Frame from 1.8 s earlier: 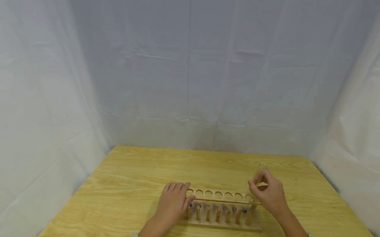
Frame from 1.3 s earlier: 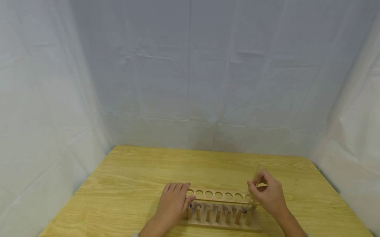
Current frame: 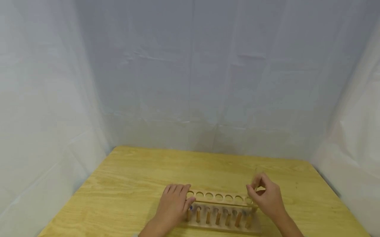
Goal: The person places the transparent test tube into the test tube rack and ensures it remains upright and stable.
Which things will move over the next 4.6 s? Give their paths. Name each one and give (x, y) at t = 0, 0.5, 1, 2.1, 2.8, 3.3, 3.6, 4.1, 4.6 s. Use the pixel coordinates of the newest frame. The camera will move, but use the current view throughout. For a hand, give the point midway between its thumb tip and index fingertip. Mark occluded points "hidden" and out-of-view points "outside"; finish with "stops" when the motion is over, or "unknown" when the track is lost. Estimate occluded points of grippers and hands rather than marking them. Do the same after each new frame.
right hand: (243, 183) (242, 183) (242, 184) (242, 185) (241, 186) (241, 184) (241, 185) (235, 182) (235, 184)

